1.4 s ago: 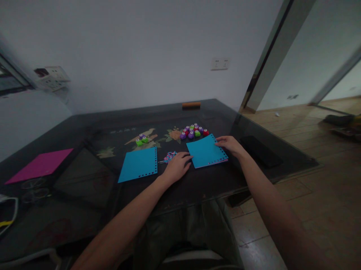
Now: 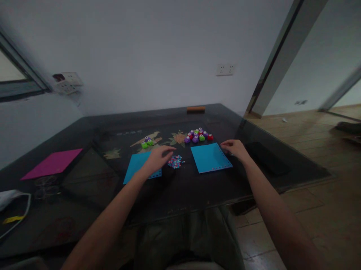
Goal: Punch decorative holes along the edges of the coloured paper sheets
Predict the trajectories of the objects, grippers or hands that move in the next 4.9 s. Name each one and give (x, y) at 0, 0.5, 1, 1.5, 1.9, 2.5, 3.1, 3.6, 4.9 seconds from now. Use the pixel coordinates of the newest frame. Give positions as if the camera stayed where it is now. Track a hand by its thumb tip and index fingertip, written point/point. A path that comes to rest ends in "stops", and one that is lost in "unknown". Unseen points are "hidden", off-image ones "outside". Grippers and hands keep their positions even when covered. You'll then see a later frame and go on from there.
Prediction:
blue punched paper sheet: (141, 166) (141, 166) (141, 166) (144, 165) (144, 165) (144, 165) (143, 156) (157, 144) (177, 139)
left hand: (170, 153)/(174, 151) (138, 155)/(139, 151) (142, 163)/(141, 153) (142, 163)/(140, 153) (142, 163)/(140, 153) (141, 161)/(138, 150) (135, 146)/(136, 144) (154, 152)/(152, 159) (168, 149)/(168, 154)
right hand: (222, 147)/(221, 146) (181, 147)/(178, 146) (156, 158)/(156, 151) (157, 155)/(155, 149) (158, 152)/(154, 148) (154, 154)/(155, 152) (157, 146)/(159, 145) (173, 134)/(176, 135) (182, 152)/(184, 152)

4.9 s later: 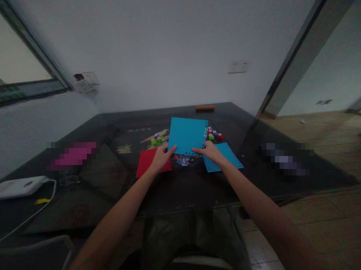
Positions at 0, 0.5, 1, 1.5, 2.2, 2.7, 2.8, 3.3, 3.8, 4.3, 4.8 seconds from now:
blue punched paper sheet: (188, 136) (191, 133) (191, 131) (191, 131) (190, 133) (194, 128) (196, 126) (196, 127) (196, 126) (193, 127) (193, 128)
small purple craft punch: (156, 137) (156, 137) (156, 137) (156, 135) (153, 134) (155, 129) (159, 133) (177, 151) (181, 151) stops
left hand: (177, 146)/(177, 151) (152, 138)/(153, 137) (162, 139)/(154, 131) (158, 136)/(153, 134) (158, 134)/(154, 135) (160, 130)/(159, 128) (164, 135)/(163, 132) (176, 147)/(180, 144) (184, 152)/(183, 149) stops
right hand: (192, 149)/(193, 149) (193, 146)/(195, 146) (193, 146)/(197, 146) (193, 145)/(196, 147) (192, 146)/(195, 148) (193, 143)/(194, 143) (194, 142)/(195, 141) (194, 143)/(195, 143) (192, 143)/(196, 144) (191, 144)/(193, 141) (191, 144)/(193, 140)

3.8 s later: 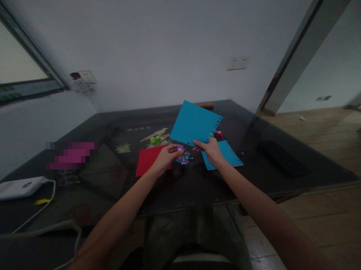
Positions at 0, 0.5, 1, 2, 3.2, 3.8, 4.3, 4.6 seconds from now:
blue punched paper sheet: (196, 124) (193, 125) (193, 126) (189, 128) stops
right hand: (192, 141)/(196, 142) (191, 143)/(193, 139) (191, 142)/(193, 138) (189, 145)/(190, 142) stops

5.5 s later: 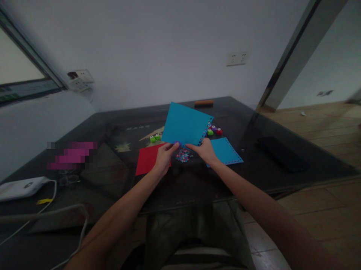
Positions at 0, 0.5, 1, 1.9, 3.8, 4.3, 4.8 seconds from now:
blue punched paper sheet: (187, 124) (187, 125) (187, 126) (187, 127) hidden (205, 139) (187, 141)
small purple craft punch: (177, 144) (178, 144) (179, 145) (179, 147) (185, 156) (190, 153) (195, 151)
left hand: (179, 144)/(179, 147) (179, 145)/(179, 147) (181, 145)/(181, 144) (182, 145)/(182, 144) (185, 153)/(184, 142) (194, 163)/(190, 141) (184, 151)/(186, 156)

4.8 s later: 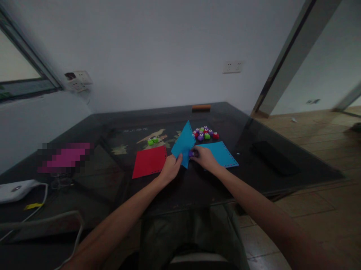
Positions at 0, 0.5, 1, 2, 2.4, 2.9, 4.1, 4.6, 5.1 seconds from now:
blue punched paper sheet: (184, 145) (182, 145) (182, 144) (180, 134) (172, 132) hidden (178, 137) stops
small purple craft punch: (192, 154) (194, 154) (195, 154) (194, 150) (198, 144) (216, 135) stops
left hand: (182, 154)/(184, 159) (186, 156)/(186, 160) (186, 157)/(185, 161) (178, 149)/(179, 156) (168, 143)/(170, 142) unknown
right hand: (191, 158)/(191, 152) (193, 158)/(193, 154) (193, 158)/(193, 153) (192, 154)/(193, 150) (197, 148)/(197, 143) (215, 138)/(215, 135) (212, 138)/(211, 134) (213, 136)/(212, 131) (212, 138)/(212, 134)

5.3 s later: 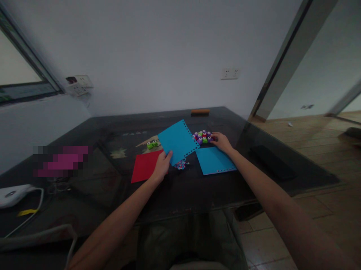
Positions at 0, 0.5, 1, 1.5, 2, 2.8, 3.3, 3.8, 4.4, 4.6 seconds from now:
blue punched paper sheet: (178, 142) (179, 141) (178, 143) (206, 146) (213, 150) (215, 158) stops
left hand: (172, 151)/(175, 151) (173, 151)/(175, 151) (175, 153)/(176, 152) (198, 153)/(198, 152) (199, 156)/(195, 146) (204, 167)/(202, 158) (205, 168)/(203, 159) (199, 156)/(198, 150) stops
right hand: (211, 141)/(210, 138) (210, 141)/(209, 133) (211, 139)/(211, 133) (215, 145)/(214, 143) (222, 149)/(222, 146) (223, 153)/(224, 147) (227, 150)/(228, 147) stops

